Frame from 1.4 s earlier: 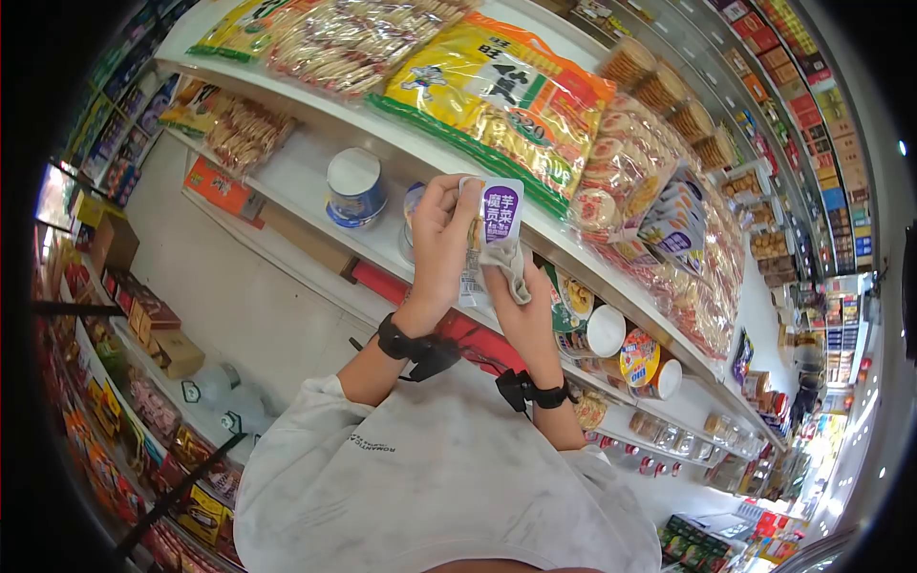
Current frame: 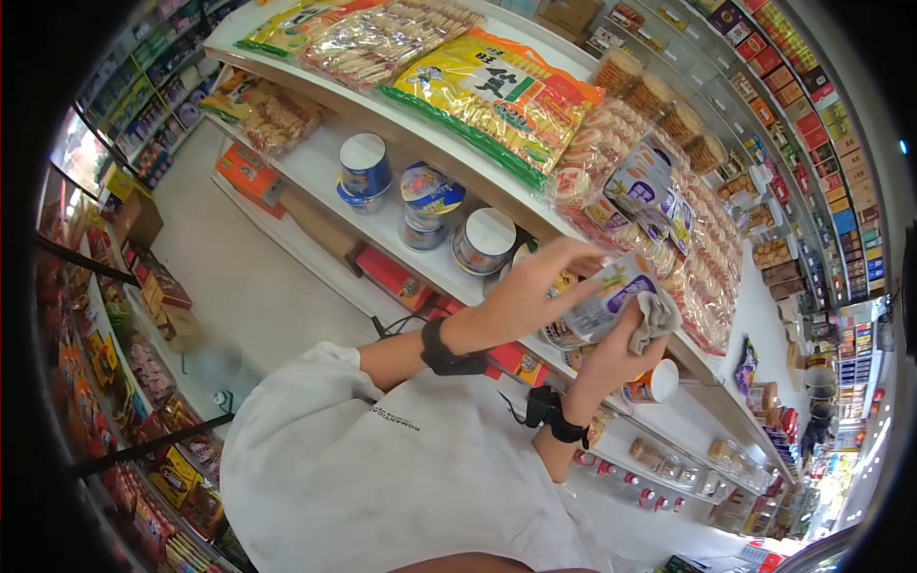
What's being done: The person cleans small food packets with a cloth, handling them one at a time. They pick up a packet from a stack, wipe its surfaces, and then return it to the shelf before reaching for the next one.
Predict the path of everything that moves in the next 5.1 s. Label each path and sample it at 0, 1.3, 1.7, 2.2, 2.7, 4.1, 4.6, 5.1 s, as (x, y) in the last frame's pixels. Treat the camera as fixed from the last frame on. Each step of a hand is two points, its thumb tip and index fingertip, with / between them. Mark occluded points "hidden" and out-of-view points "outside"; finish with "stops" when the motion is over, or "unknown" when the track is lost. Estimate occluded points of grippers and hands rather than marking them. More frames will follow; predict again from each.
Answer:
grey cleaning cloth: (653, 318) (592, 353) (515, 293) (523, 223) (486, 247) (694, 281) (695, 274) (661, 250)
white and purple snack packet: (609, 298) (584, 304) (502, 236) (442, 152) (458, 178) (707, 236) (677, 208) (677, 208)
left hand: (596, 290)/(600, 257) (606, 323)/(600, 329) (493, 207)/(500, 205) (443, 153)/(452, 150) (446, 182)/(455, 179) (675, 288)/(702, 264) (666, 288)/(690, 269) (458, 70)/(407, 58)
right hand: (638, 300)/(651, 294) (579, 350)/(607, 313) (519, 271)/(520, 265) (568, 207)/(561, 197) (491, 214)/(500, 222) (690, 269)/(686, 269) (689, 268)/(699, 257) (652, 254)/(672, 241)

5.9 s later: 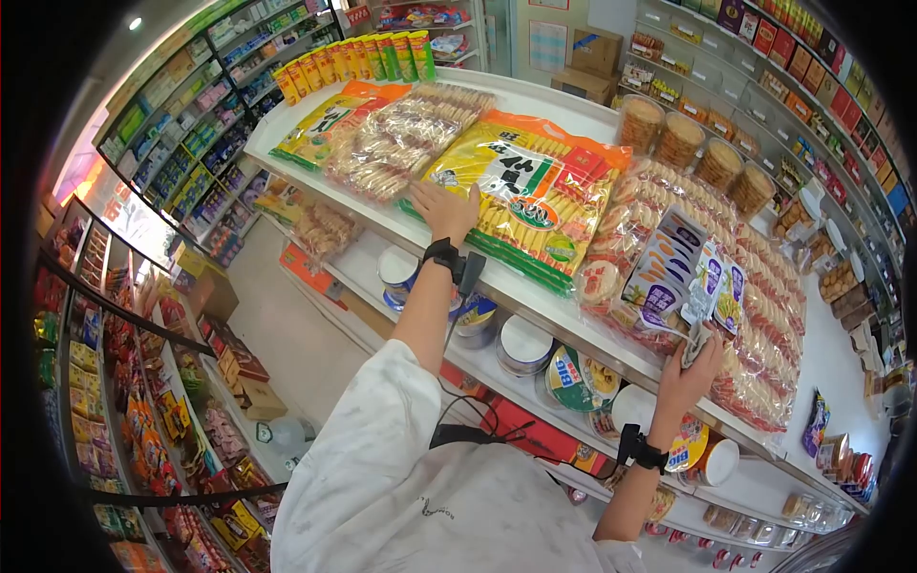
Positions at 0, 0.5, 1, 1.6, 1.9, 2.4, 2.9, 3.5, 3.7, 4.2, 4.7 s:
grey cleaning cloth: (695, 344) (694, 344) (693, 346) (704, 349) (711, 367) (687, 375) (646, 446) (625, 395) (614, 396) (537, 343) (519, 329)
white and purple snack packet: hidden hidden (650, 297) (650, 297) (652, 295) (694, 346) (666, 412) (622, 365) (609, 376) (548, 344) (557, 293)
right hand: (684, 352)/(706, 328) (685, 348)/(707, 330) (685, 350)/(708, 334) (691, 353)/(719, 337) (717, 353)/(735, 337) (711, 382)/(713, 347) (644, 429)/(719, 389) (627, 389)/(644, 374) (613, 376)/(649, 358) (532, 335)/(548, 325) (504, 330)/(519, 307)

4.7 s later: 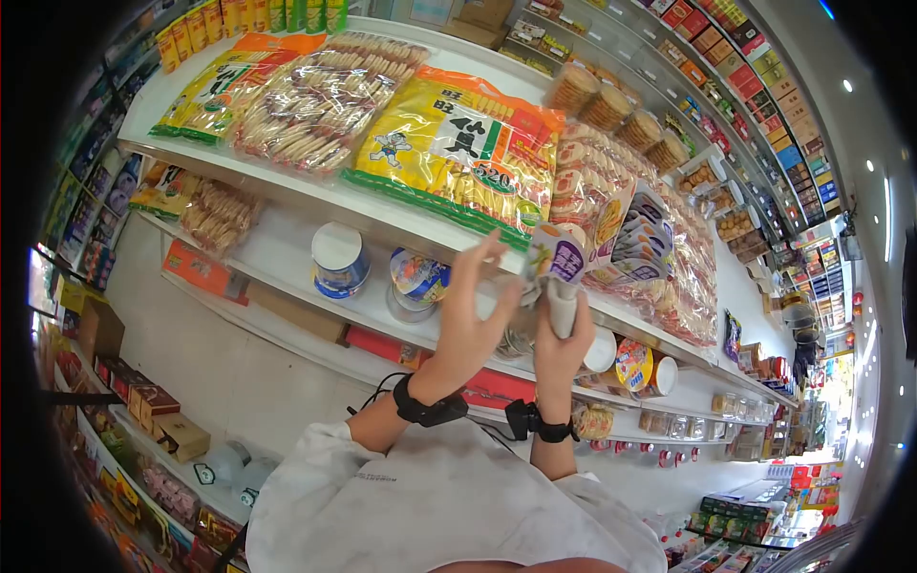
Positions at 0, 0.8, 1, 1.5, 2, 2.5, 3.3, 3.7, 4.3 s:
grey cleaning cloth: (559, 304) (633, 388) (646, 401) (640, 410) (662, 390) (567, 397) (613, 396) (672, 382) (697, 350)
white and purple snack packet: (553, 261) (611, 346) (611, 365) (609, 377) (604, 388) (536, 341) (601, 343) (659, 330) (700, 304)
left hand: (516, 283)/(496, 233) (662, 366)/(650, 362) (662, 374)/(656, 365) (657, 386)/(655, 376) (609, 411)/(609, 395) (568, 384)/(567, 372) (597, 382)/(593, 379) (669, 371)/(670, 365) (724, 417)/(732, 412)
right hand: (541, 307)/(555, 284) (627, 388)/(633, 366) (642, 398)/(643, 384) (640, 409)/(637, 396) (660, 386)/(659, 376) (558, 395)/(566, 365) (606, 389)/(608, 376) (679, 380)/(677, 369) (700, 341)/(696, 335)

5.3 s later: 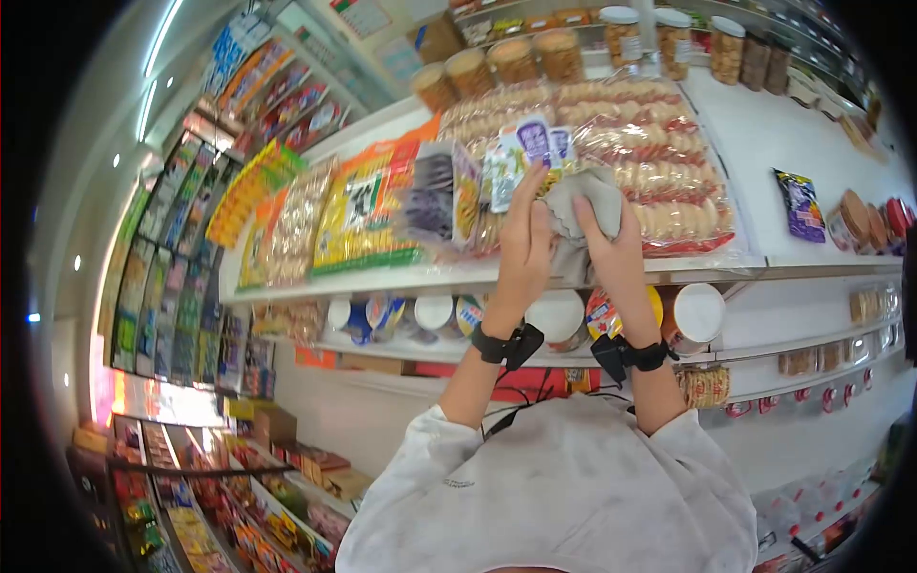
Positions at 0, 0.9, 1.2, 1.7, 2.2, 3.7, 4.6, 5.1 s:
grey cleaning cloth: (583, 212) (493, 240) (433, 247) (425, 239) (423, 285) (562, 441) (361, 436) (368, 410)
white and purple snack packet: (521, 159) (538, 167) stops
white and purple snack packet: hidden (421, 225) (405, 230) (405, 228) (400, 297) (549, 475) (349, 419) (361, 416)
left hand: (552, 207)/(556, 174) (419, 241)/(395, 224) (399, 236)/(388, 230) (385, 234)/(373, 224) (367, 288)/(352, 273) (540, 447)/(554, 445) (327, 397)/(341, 397) (342, 406)/(345, 393)
right hand: (580, 200)/(587, 190) (482, 247)/(495, 223) (425, 249)/(433, 224) (412, 235)/(420, 220) (407, 287)/(433, 273) (549, 444)/(568, 411) (350, 437)/(358, 425) (358, 413)/(373, 402)

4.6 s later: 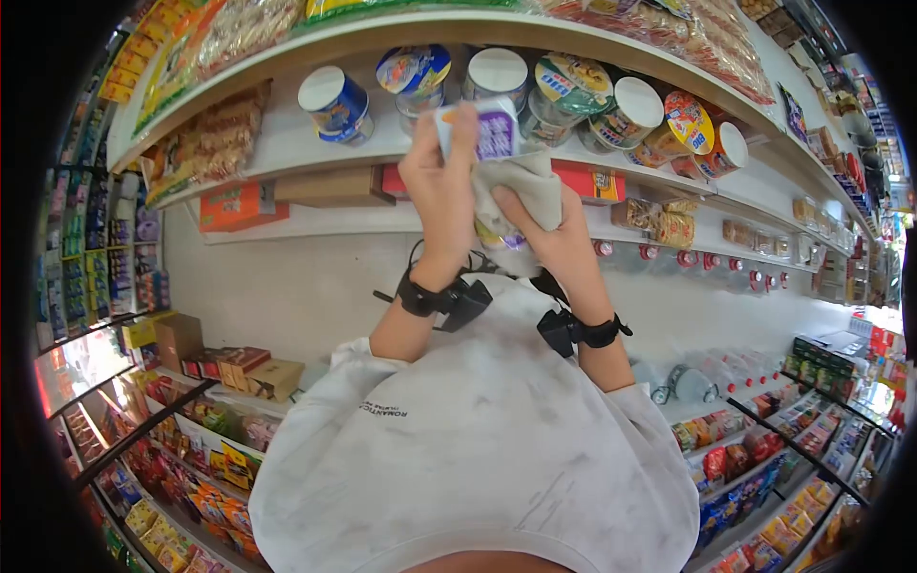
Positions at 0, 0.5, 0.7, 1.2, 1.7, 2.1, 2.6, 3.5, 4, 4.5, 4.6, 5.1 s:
grey cleaning cloth: (521, 192) (520, 149) (523, 137) (528, 148) (472, 192) (493, 197) (665, 139) (728, 95) (714, 21) (702, 16) (716, 20) outside
white and purple snack packet: (487, 165) (477, 176) (498, 191) (499, 194) (455, 156) (448, 147) (619, 96) (696, 52) outside outside stops
left hand: (464, 113)/(478, 122) (457, 148)/(453, 129) (475, 160)/(466, 142) (474, 158)/(456, 127) (446, 157)/(477, 155) (422, 124)/(461, 127) (629, 106)/(613, 105) (712, 74)/(713, 50) (691, 37)/(691, 9) (695, 41)/(705, 24) (701, 47)/(714, 28) outside
right hand: (498, 197)/(502, 177) (496, 157)/(511, 143) (494, 134)/(511, 123) (503, 155)/(514, 142) (450, 203)/(454, 158) (470, 217)/(478, 190) (654, 133)/(655, 120) (723, 91)/(726, 81) (709, 17)/(714, 12) (698, 12)/(695, 10) (713, 16)/(708, 15) outside

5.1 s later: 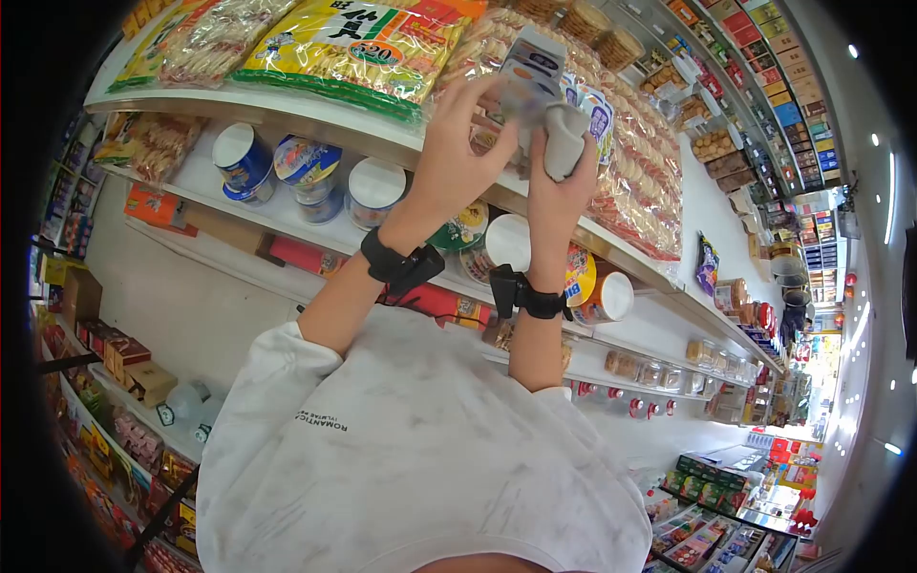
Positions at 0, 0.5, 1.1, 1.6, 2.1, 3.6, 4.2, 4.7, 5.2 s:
grey cleaning cloth: (563, 140) (607, 146) (557, 141) (443, 165) (436, 183) (504, 178) (597, 224) (555, 206) (581, 222)
white and purple snack packet: (521, 100) (560, 121) (500, 168) (429, 114) (436, 88) (470, 107) (483, 118) (526, 155) (542, 166)
left hand: (516, 123)/(511, 86) (540, 103)/(544, 88) (504, 119)/(500, 106) (394, 61)/(397, 60) (428, 90)/(449, 58) (507, 99)/(506, 97) (511, 140)/(514, 140) (532, 171)/(530, 159) (543, 213)/(533, 216)
right hand: (537, 134)/(567, 126) (584, 128)/(635, 128) (536, 140)/(545, 129) (417, 172)/(427, 152) (420, 181)/(443, 111) (498, 209)/(519, 169) (562, 227)/(602, 206) (545, 207)/(559, 182) (572, 220)/(586, 202)

